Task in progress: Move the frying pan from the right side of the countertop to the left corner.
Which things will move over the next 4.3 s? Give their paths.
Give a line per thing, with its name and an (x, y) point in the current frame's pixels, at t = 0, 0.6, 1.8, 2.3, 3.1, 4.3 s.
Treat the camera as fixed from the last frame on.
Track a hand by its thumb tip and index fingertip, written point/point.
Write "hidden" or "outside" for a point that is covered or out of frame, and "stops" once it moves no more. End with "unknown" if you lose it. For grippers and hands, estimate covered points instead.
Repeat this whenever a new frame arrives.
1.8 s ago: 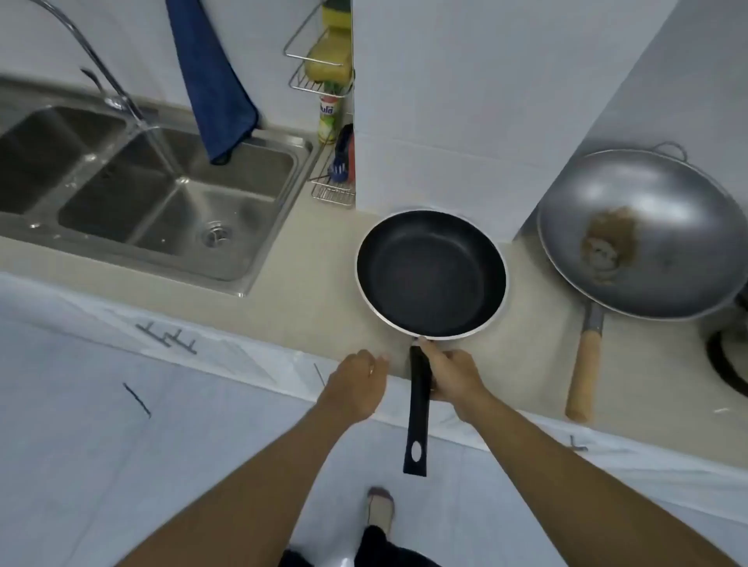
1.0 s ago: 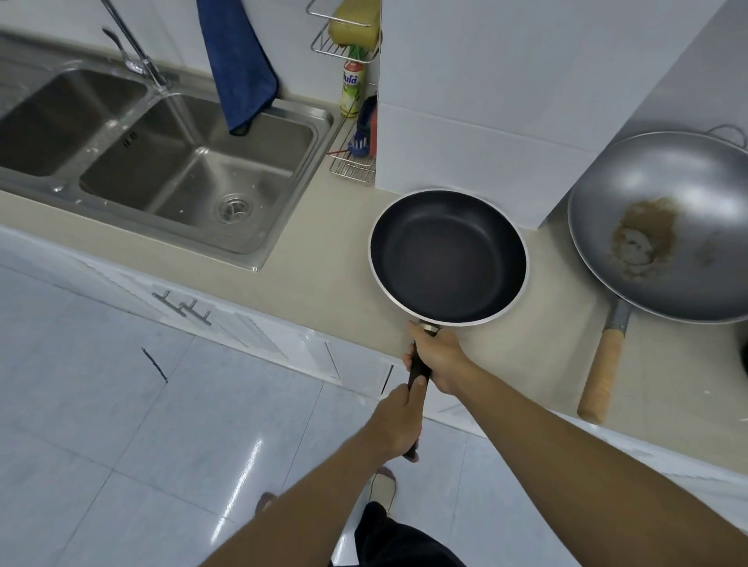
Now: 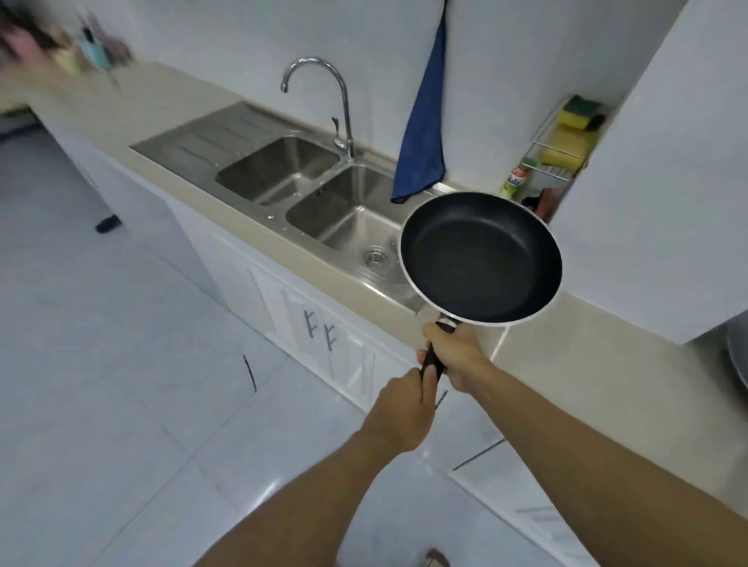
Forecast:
black frying pan: (480, 260) (317, 178) (147, 96) (119, 82) (81, 61) (100, 61)
left hand: (430, 366)/(430, 399) (269, 279)/(276, 313) (109, 150)/(111, 174) (76, 122)/(78, 145) (38, 90)/(43, 109) (56, 72)/(59, 87)
right hand: (426, 332)/(429, 336) (274, 257)/(276, 260) (122, 150)/(123, 154) (94, 128)/(96, 131) (53, 95)/(55, 99) (72, 84)/(74, 84)

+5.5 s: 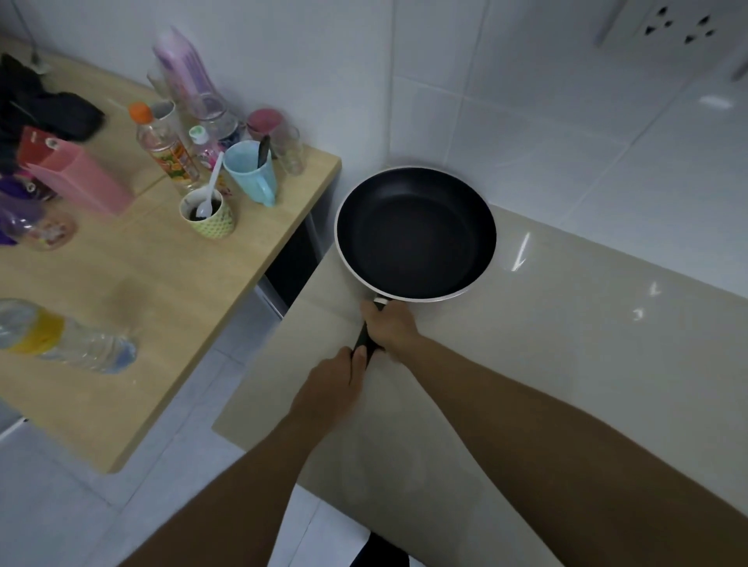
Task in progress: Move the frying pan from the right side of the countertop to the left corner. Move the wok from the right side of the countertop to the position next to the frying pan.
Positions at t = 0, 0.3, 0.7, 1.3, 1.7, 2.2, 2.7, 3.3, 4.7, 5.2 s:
black frying pan: (415, 235) (407, 224) (407, 224) (399, 218) stops
left hand: (360, 347)/(355, 375) (347, 332)/(343, 357) (348, 326)/(338, 353) (504, 322)/(484, 320) outside outside unknown
right hand: (365, 301)/(368, 319) (357, 288)/(357, 306) (348, 287)/(358, 303) (568, 341)/(571, 327) outside unknown

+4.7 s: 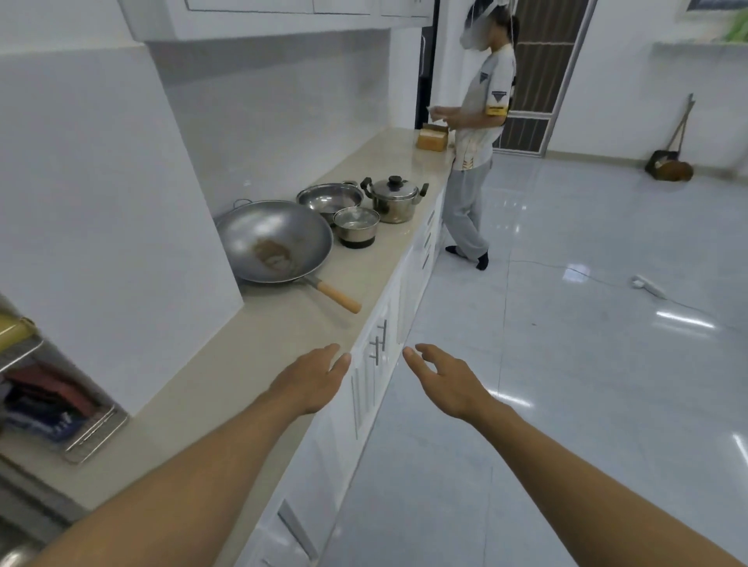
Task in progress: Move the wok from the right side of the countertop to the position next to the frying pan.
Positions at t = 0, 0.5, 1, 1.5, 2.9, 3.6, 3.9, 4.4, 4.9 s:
steel wok with wooden handle: (272, 242) (272, 242) (272, 242) (272, 242) (292, 220) (265, 282) (157, 391) outside hidden
left hand: (347, 354)/(336, 342) (357, 293)/(357, 303) (320, 274)/(315, 287) (309, 288)/(303, 301) (340, 283)/(353, 300) (398, 387)/(400, 403) (387, 494)/(375, 502) outside unknown
right hand: (409, 348)/(414, 343) (398, 269)/(401, 277) (352, 249)/(357, 261) (318, 263)/(324, 274) (314, 285)/(316, 285) (333, 382)/(337, 383) (294, 511)/(295, 510) outside unknown

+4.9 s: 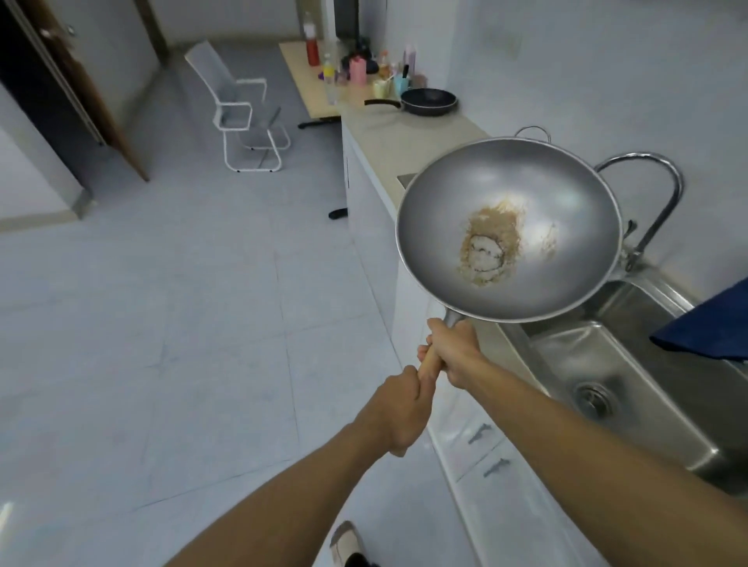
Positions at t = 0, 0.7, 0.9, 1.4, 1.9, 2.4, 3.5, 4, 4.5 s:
steel wok with wooden handle: (510, 229) (453, 143) (444, 127) (416, 101) (413, 91) (418, 93) (429, 96) (432, 97) (434, 102)
left hand: (437, 365)/(424, 398) (389, 223)/(380, 250) (388, 189)/(378, 216) (370, 148)/(362, 167) (365, 123)/(358, 142) (358, 136)/(380, 115) (377, 111)/(370, 120) (374, 101)/(371, 103) (389, 87)/(390, 89)
right hand: (431, 324)/(431, 335) (395, 220)/(393, 225) (393, 198)/(392, 199) (376, 161)/(373, 165) (374, 139)/(372, 138) (381, 129)/(381, 127) (387, 117)/(387, 119) (389, 105)/(388, 116) (402, 103)/(406, 101)

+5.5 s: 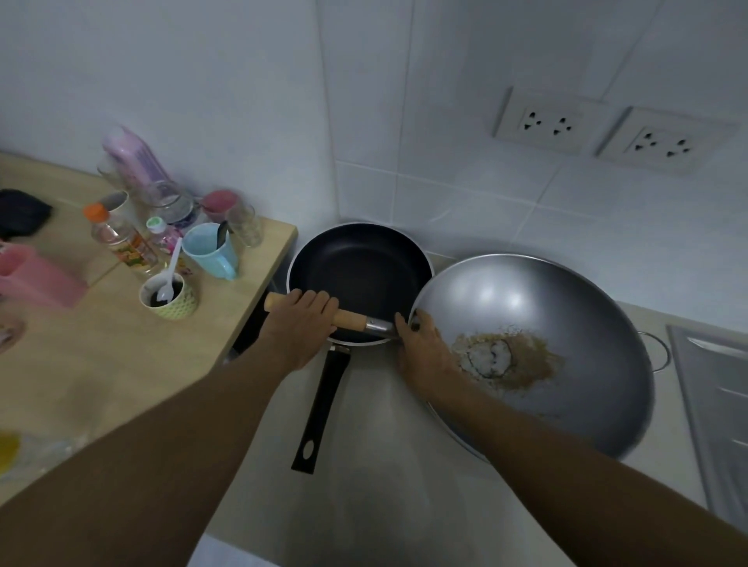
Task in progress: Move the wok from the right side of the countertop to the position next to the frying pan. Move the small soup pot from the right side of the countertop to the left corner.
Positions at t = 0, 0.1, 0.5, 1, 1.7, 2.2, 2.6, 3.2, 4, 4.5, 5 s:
steel wok with wooden handle: (531, 357) (531, 357) (525, 359) (493, 321) stops
left hand: (337, 321)/(334, 297) (336, 322)/(335, 296) (319, 330)/(333, 292) (439, 354)/(414, 314) (745, 546)/(685, 458) outside unknown
right hand: (405, 353)/(402, 310) (404, 353)/(404, 310) (409, 347)/(415, 315) (500, 363)/(505, 328) outside outside unknown

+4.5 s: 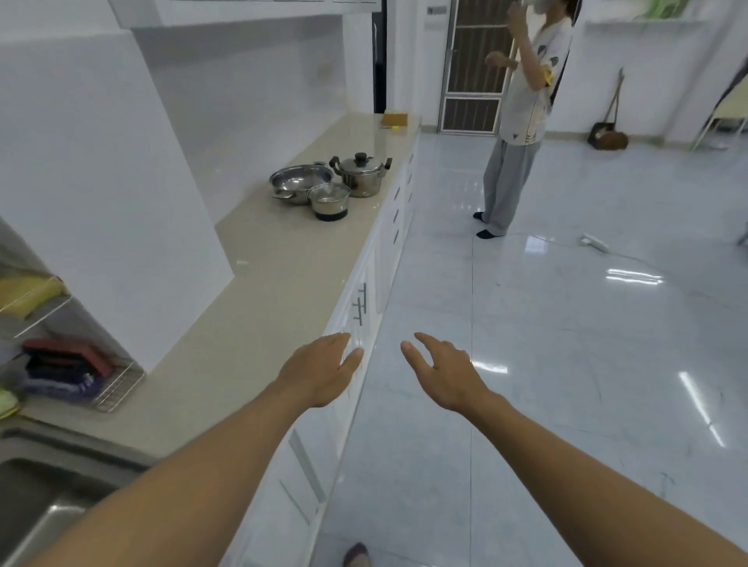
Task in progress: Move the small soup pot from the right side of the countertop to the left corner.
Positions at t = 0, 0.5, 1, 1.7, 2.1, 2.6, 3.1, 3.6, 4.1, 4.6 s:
small steel soup pot with glass lid: (330, 201) (330, 201) (330, 201) (330, 201) (330, 201) (329, 202) (329, 205) (308, 203) (265, 248) (192, 357)
left hand: (359, 349)/(347, 331) (363, 254)/(356, 251) (364, 212)/(353, 212) (337, 185)/(329, 187) (328, 185)/(326, 189) (318, 185)/(314, 187) (318, 192)/(310, 189) (299, 191)/(286, 184) (259, 231)/(235, 230) (183, 337)/(145, 344)
right hand: (406, 344)/(417, 333) (402, 250)/(412, 252) (400, 197)/(402, 206) (364, 176)/(367, 182) (347, 173)/(347, 177) (333, 183)/(328, 180) (328, 183)/(325, 181) (305, 179)/(299, 176) (259, 218)/(245, 213) (171, 317)/(144, 319)

